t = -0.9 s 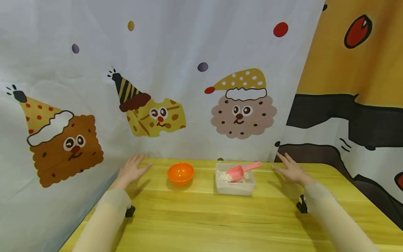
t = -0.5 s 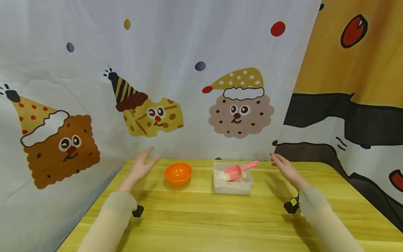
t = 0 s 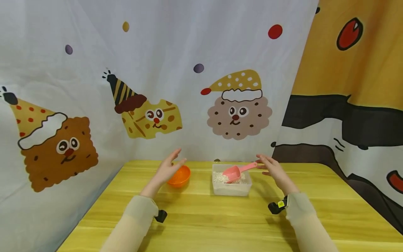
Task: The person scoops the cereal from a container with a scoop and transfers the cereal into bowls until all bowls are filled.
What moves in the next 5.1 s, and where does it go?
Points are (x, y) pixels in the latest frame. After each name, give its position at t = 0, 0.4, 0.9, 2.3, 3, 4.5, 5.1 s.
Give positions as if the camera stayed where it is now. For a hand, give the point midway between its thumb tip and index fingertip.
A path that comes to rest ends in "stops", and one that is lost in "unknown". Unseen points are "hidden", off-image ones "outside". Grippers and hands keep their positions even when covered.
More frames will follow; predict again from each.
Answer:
left hand: (184, 154) (208, 162) (214, 166) unknown
right hand: (260, 156) (254, 159) (253, 162) (250, 167) (249, 168) (242, 171) (242, 170)

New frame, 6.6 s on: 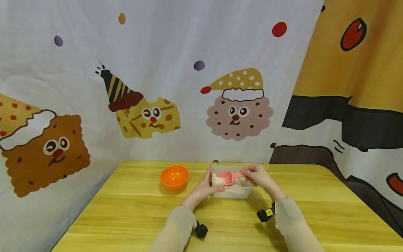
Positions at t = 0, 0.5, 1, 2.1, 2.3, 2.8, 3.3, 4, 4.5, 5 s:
pink plastic scoop: (228, 177) (228, 177) (227, 177) (231, 172) (232, 172) (233, 172) (234, 172) (232, 172) (231, 170) (223, 167)
left hand: (219, 175) (219, 175) (219, 175) (216, 162) (205, 158) (176, 168) (169, 175) (169, 178) (171, 179) (173, 180)
right hand: (243, 172) (242, 172) (242, 173) (249, 168) (250, 168) (251, 169) (252, 169) (250, 169) (249, 167) (240, 164)

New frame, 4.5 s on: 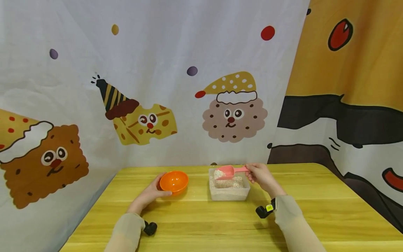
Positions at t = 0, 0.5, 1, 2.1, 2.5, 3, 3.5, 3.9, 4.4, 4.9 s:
pink plastic scoop: (228, 172) (221, 169) (211, 168) (189, 176) (186, 178) (193, 176) (218, 165) (232, 164) (236, 165) (238, 166)
left hand: (169, 183) (172, 184) (172, 185) (172, 185) (172, 185) (172, 185) (172, 185) (172, 185) (169, 176) (197, 165)
right hand: (246, 168) (237, 165) (227, 164) (202, 167) (196, 171) (205, 166) (234, 158) (251, 157) (254, 158) (257, 160)

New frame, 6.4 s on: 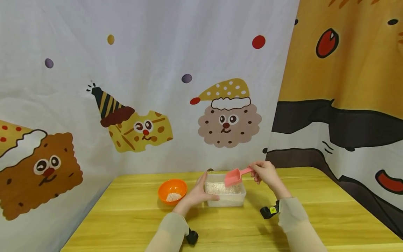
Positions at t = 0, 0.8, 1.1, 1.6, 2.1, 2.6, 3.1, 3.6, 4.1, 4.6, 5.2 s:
pink plastic scoop: (236, 176) (230, 179) (227, 179) (222, 180) (220, 182) (224, 185) (221, 185) (221, 185) (222, 183) (224, 180) (228, 174)
right hand: (251, 167) (246, 171) (242, 173) (235, 174) (232, 177) (237, 178) (234, 180) (234, 178) (237, 177) (240, 174) (245, 169)

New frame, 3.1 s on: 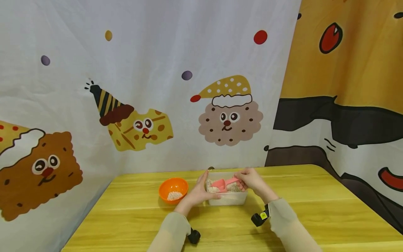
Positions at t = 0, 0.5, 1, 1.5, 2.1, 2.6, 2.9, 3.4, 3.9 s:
pink plastic scoop: (222, 184) (222, 184) (223, 182) (225, 179) (229, 172) (231, 170) stops
right hand: (235, 178) (236, 177) (239, 175) (242, 172) (247, 168) (249, 165) stops

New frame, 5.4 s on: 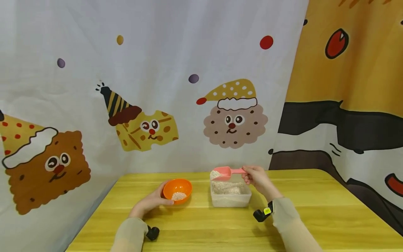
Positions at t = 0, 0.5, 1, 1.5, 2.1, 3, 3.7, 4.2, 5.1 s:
pink plastic scoop: (225, 173) (211, 172) (198, 173) (189, 177) (182, 181) (187, 182) (185, 185) (189, 180) (225, 168)
right hand: (242, 169) (227, 168) (214, 167) (203, 170) (193, 173) (196, 175) (195, 179) (199, 173) (242, 162)

